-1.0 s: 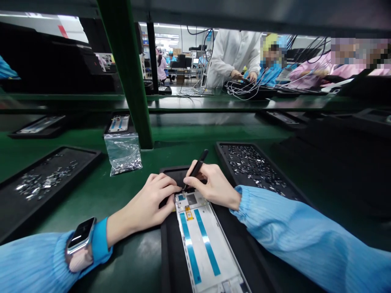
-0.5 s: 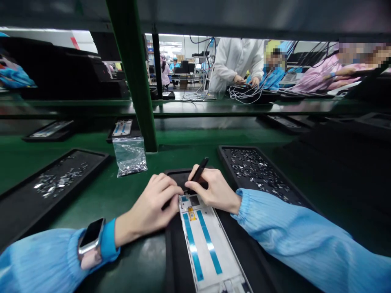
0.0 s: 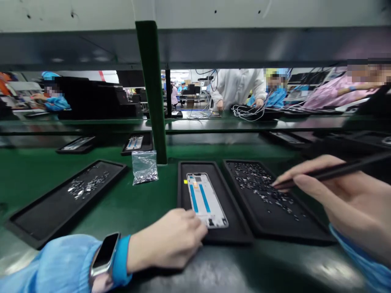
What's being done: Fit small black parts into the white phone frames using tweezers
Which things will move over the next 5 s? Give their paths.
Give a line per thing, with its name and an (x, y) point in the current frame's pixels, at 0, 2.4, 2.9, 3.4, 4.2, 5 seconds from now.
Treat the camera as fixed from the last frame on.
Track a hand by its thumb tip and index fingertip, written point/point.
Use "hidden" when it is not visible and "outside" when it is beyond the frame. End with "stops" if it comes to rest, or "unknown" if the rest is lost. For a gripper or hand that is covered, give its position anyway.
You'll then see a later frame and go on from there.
black tweezers: (333, 172) hidden hidden (256, 199) (241, 183) (250, 205)
black tray with white phone frame: (208, 200) (185, 144) stops
clear plastic bag of small parts: (145, 167) (145, 167) (145, 167) (145, 167) (202, 187) (211, 201)
left hand: (205, 256)/(198, 253) (210, 212)/(216, 205) (214, 214)/(218, 205) (137, 166)/(131, 161) (199, 178)/(197, 186) (207, 189)/(206, 198)

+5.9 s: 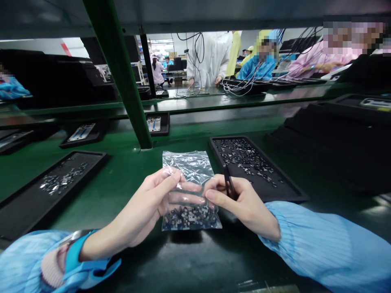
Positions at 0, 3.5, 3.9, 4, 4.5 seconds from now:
black tweezers: (229, 182) hidden hidden (215, 187) (202, 186)
clear plastic bag of small parts: (190, 190) (195, 202) (195, 199) (195, 201) (177, 200)
left hand: (186, 172)/(188, 181) (194, 205)/(197, 200) (193, 206)/(197, 200) (192, 206)/(198, 199) (184, 198)/(189, 196)

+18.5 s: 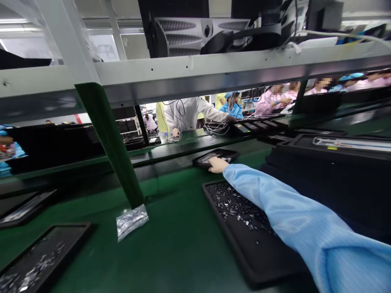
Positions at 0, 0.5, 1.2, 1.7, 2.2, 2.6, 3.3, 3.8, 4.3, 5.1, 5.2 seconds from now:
black tweezers: hidden hidden outside (290, 282) (231, 223) (232, 230) (175, 238) (179, 247) (180, 235) (180, 238) (179, 239)
taped black tray with white phone frame: (216, 158) (168, 204) (188, 287) outside outside outside outside stops
right hand: (208, 167)/(208, 164) (193, 224)/(189, 220) outside (270, 274)/(258, 275) (223, 230)/(224, 233) (233, 227)/(225, 232) (168, 235)/(167, 242) (170, 242)/(163, 245) (171, 242)/(169, 246) (177, 245)/(177, 249) (177, 245)/(177, 247)

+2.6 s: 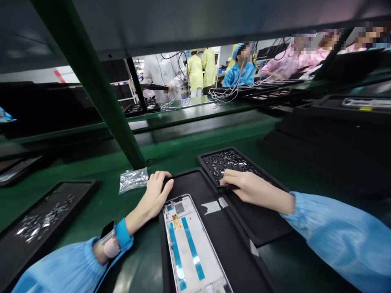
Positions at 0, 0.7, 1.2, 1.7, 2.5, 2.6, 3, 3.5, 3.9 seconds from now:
black tweezers: (229, 187) (177, 193) (180, 199) (180, 190) (181, 193) (180, 194) (177, 198) (178, 184) (183, 175)
left hand: (171, 179)/(172, 180) (164, 200)/(168, 212) (167, 196)/(168, 201) (165, 199)/(167, 203) (165, 201)/(168, 205) (165, 201)/(168, 204) (166, 202)/(170, 204) (166, 208)/(174, 208) (169, 208)/(175, 209)
right hand: (230, 185)/(222, 189) (170, 190)/(169, 196) (171, 195)/(165, 198) (172, 195)/(171, 199) (178, 198)/(177, 201) (177, 198)/(177, 200) (179, 201)/(178, 202) (179, 199)/(176, 200) (172, 181)/(175, 189)

